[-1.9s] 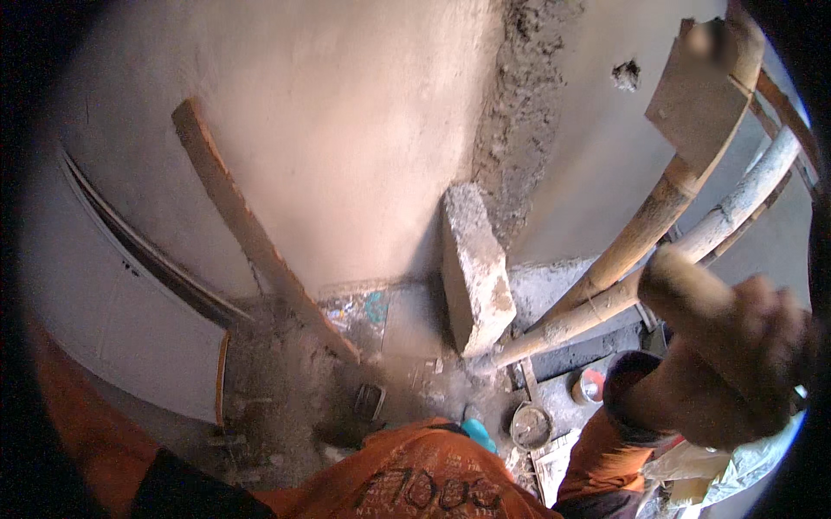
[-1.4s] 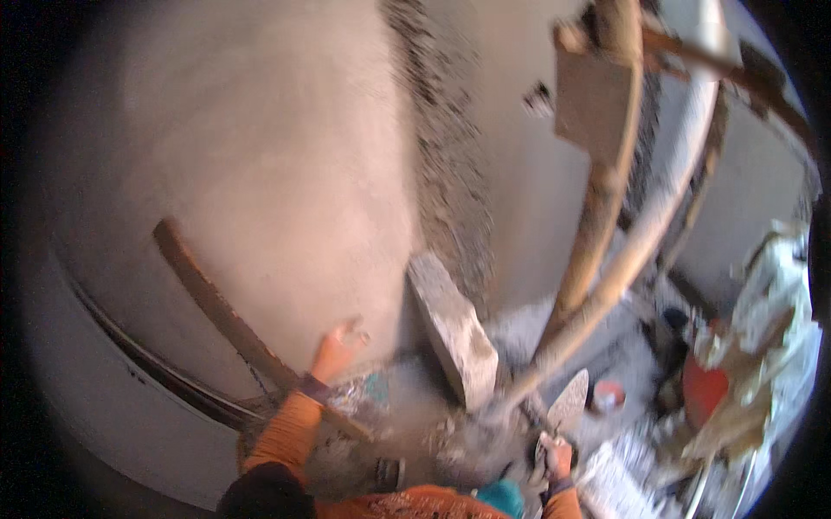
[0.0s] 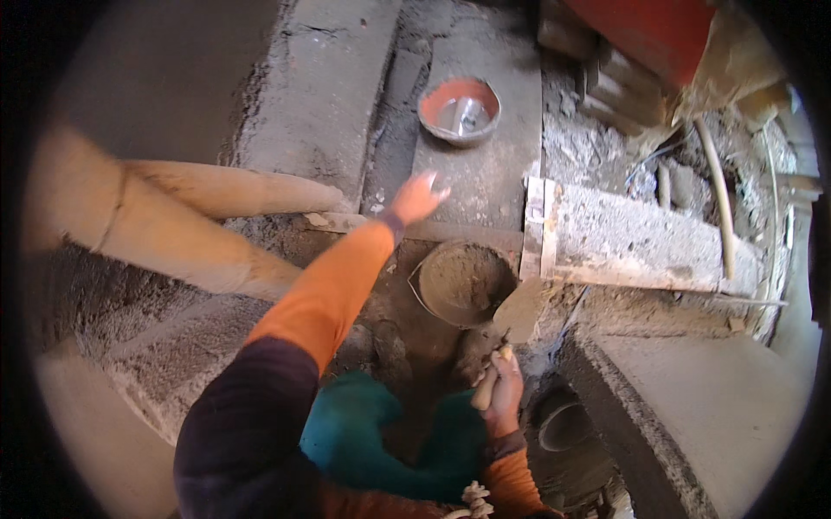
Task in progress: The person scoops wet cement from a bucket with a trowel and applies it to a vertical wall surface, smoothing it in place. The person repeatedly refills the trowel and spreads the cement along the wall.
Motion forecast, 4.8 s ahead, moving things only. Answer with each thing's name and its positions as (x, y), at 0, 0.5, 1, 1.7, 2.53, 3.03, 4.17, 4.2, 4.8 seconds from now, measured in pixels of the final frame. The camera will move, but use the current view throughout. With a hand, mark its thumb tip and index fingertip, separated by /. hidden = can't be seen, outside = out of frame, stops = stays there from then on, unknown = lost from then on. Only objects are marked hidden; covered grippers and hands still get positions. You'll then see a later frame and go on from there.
steel trowel with wooden handle: (512, 327) (540, 335) (506, 345) (545, 409) (544, 401) (556, 398) (551, 414) (551, 412) (436, 473)
orange water bucket: (460, 112) (460, 111) (458, 134) (474, 395) (495, 363) (504, 360) (544, 309) stops
gray cement-coated bucket: (466, 283) (466, 283) (466, 283) (466, 283) (466, 283) (466, 283) (466, 283) (466, 283) (411, 344)
left hand: (448, 191)/(435, 176) (474, 134)/(465, 123) (477, 106)/(460, 130) (489, 441)/(472, 421) (460, 376)/(456, 360) (472, 379)/(469, 364) (423, 306)/(406, 297) (424, 304)/(410, 293) (430, 364)/(432, 343)
right hand: (494, 353)/(495, 351) (530, 367)/(526, 356) (478, 367)/(483, 362) (513, 433)/(519, 423) (516, 421)/(521, 409) (525, 420)/(531, 410) (527, 451)/(534, 446) (528, 450)/(536, 445) (517, 427)/(519, 416)

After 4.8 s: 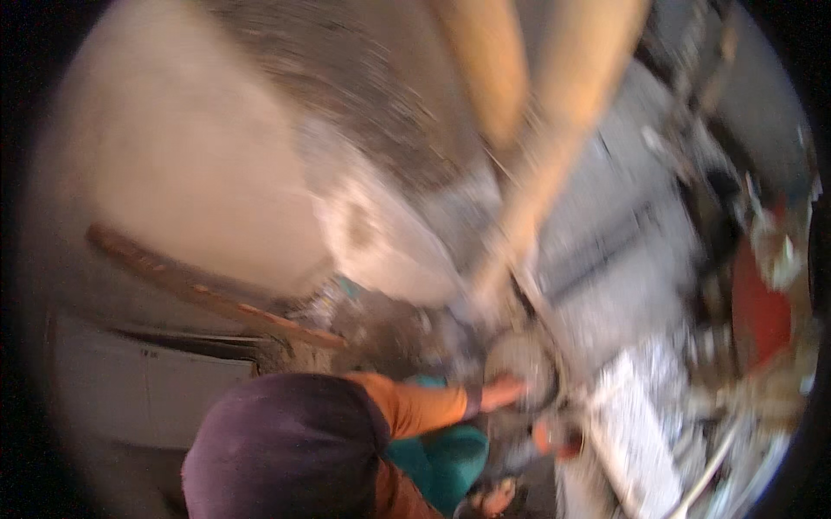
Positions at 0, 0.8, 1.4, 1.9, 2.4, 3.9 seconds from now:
steel trowel with wooden handle: (489, 434) (370, 243) (321, 196) (328, 202) (331, 200) (305, 181)
gray cement-coated bucket: (521, 371) (262, 227) (281, 194) (323, 208) (345, 211) (339, 203)
left hand: (530, 386)/(530, 380) (244, 177)/(255, 180) (258, 155)/(265, 154) (271, 188)/(272, 185) (298, 222)/(314, 216) (300, 220)/(317, 214)
right hand: (503, 469)/(507, 465) (371, 343)/(399, 310) (326, 253)/(344, 219) (342, 256)/(362, 226) (347, 240)/(362, 215) (314, 170)/(317, 164)

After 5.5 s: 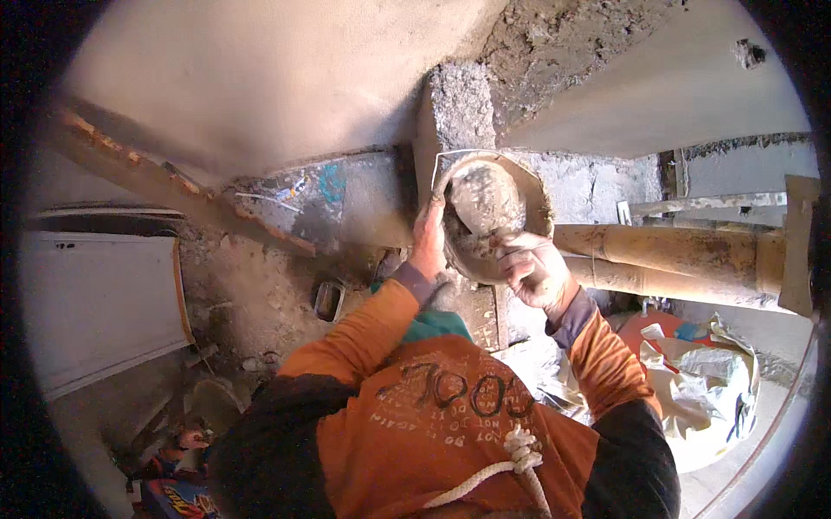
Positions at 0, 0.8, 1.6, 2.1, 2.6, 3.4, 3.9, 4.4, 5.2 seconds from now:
steel trowel with wooden handle: (493, 218) (502, 233) (490, 237) (520, 205) (496, 240) (492, 241) (519, 218) (505, 222) outside
gray cement-coated bucket: (492, 217) (495, 212) (495, 214) (479, 204) (492, 211) (495, 213) (487, 188) (470, 182) (299, 181)
left hand: (441, 201)/(452, 193) (442, 193)/(452, 186) (451, 203)/(456, 195) (432, 198)/(425, 180) (435, 189)/(443, 191) (456, 231)/(452, 200) (441, 193)/(444, 164) (420, 190)/(421, 176) (261, 220)/(263, 200)
right hand: (509, 248)/(509, 242) (546, 276)/(544, 266) (506, 281)/(505, 276) (529, 245)/(528, 233) (504, 279)/(503, 266) (497, 280)/(499, 281) (511, 270)/(516, 259) (502, 272)/(493, 267) (485, 28)/(508, 25)

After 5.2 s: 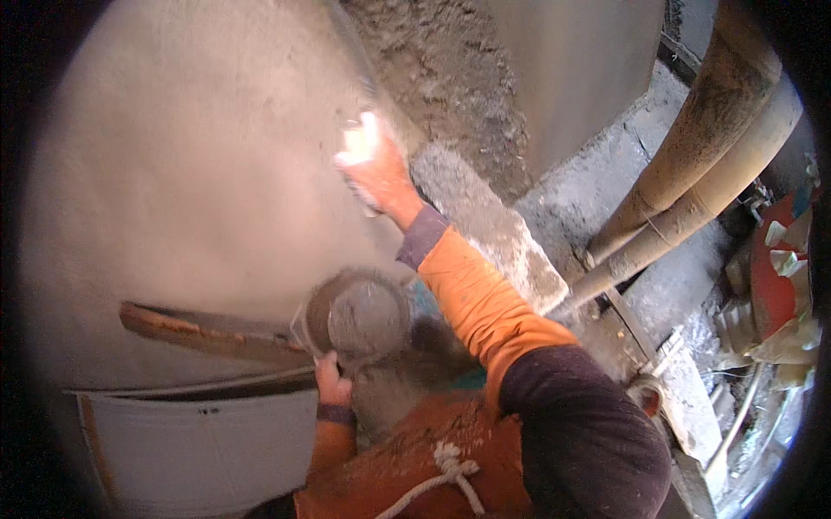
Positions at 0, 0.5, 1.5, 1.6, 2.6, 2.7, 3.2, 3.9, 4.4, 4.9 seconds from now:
steel trowel with wooden handle: (364, 97) (453, 286) (298, 97) (306, 162) (417, 14) outside (521, 261) (535, 230) (490, 207) outside
gray cement-coated bucket: (358, 318) (429, 271) (369, 315) (373, 313) (457, 325) (451, 332) (459, 294) (498, 241) (481, 249) (490, 245)
left hand: (342, 356)/(339, 342) (397, 305)/(387, 284) (349, 348)/(339, 334) (358, 346)/(345, 332) (461, 359)/(439, 354) (464, 370)/(441, 364) (463, 331)/(431, 323) (502, 266)/(468, 261) (476, 286)/(450, 276) (483, 279)/(457, 276)
right hand: (355, 153)/(373, 130) (462, 284)/(465, 298) (316, 175)/(325, 148) (353, 212)/(359, 183) (443, 5)/(445, 10) outside (524, 255)/(524, 249) (543, 221)/(547, 208) (543, 190)/(543, 180) outside

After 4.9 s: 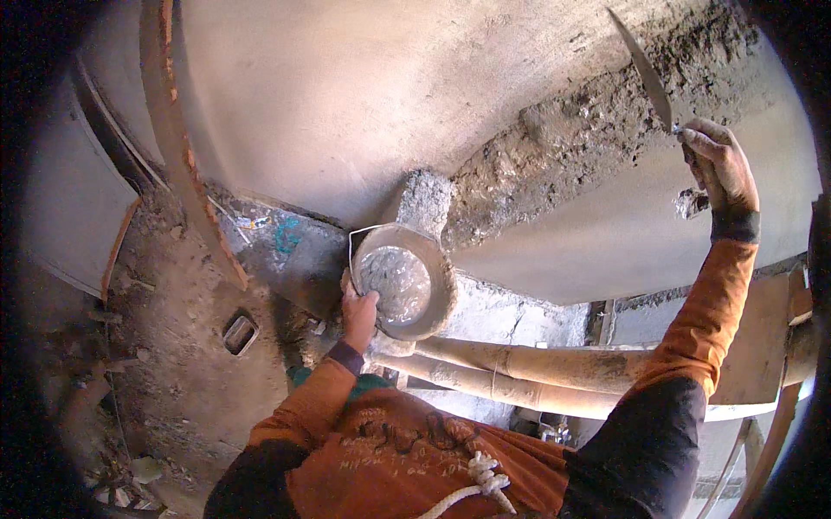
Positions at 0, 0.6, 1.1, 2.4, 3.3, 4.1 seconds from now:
steel trowel with wooden handle: (654, 91) (421, 290) (596, 124) (472, 222) (534, 172) (411, 267)
gray cement-coated bucket: (401, 280) (406, 280) (407, 280) (395, 279) (369, 277) (406, 236)
left hand: (374, 294)/(357, 270) (377, 279)/(357, 264) (375, 276)/(356, 263) (355, 277)/(344, 269) (337, 299)/(334, 284) (369, 214)/(386, 191)
right hand: (682, 146)/(673, 141) (451, 308)/(452, 302) (618, 162)/(615, 170) (507, 239)/(512, 235) (551, 202)/(548, 220) (409, 312)/(392, 297)

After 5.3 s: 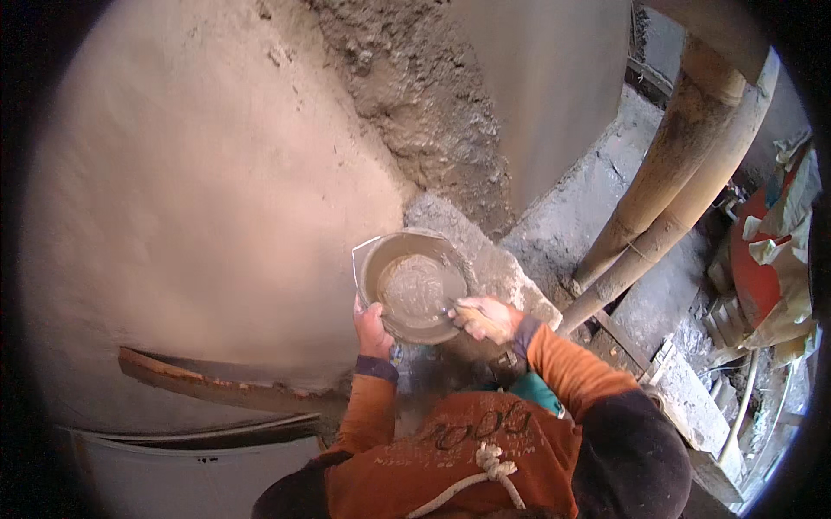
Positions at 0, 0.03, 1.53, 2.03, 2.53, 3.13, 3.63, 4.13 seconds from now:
steel trowel with wooden handle: (436, 298) (437, 295) (429, 274) (521, 200) (422, 288) (481, 182) (336, 158) hidden
gray cement-coated bucket: (417, 287) (418, 286) (402, 282) (378, 316) (387, 307) (402, 310) (368, 358) (380, 313)
left hand: (381, 303)/(371, 277) (381, 303)/(371, 278) (367, 306)/(355, 284) (339, 341)/(326, 320) (362, 322)/(350, 299) (380, 345)/(373, 331) (341, 371)/(331, 361) (357, 338)/(351, 318)
right hand: (459, 299)/(453, 312) (463, 300)/(454, 313) (463, 296)/(447, 304) (479, 207)/(489, 203) (449, 298)/(459, 309) (496, 254)/(476, 236) (335, 219)/(340, 186) (446, 342)/(434, 339)

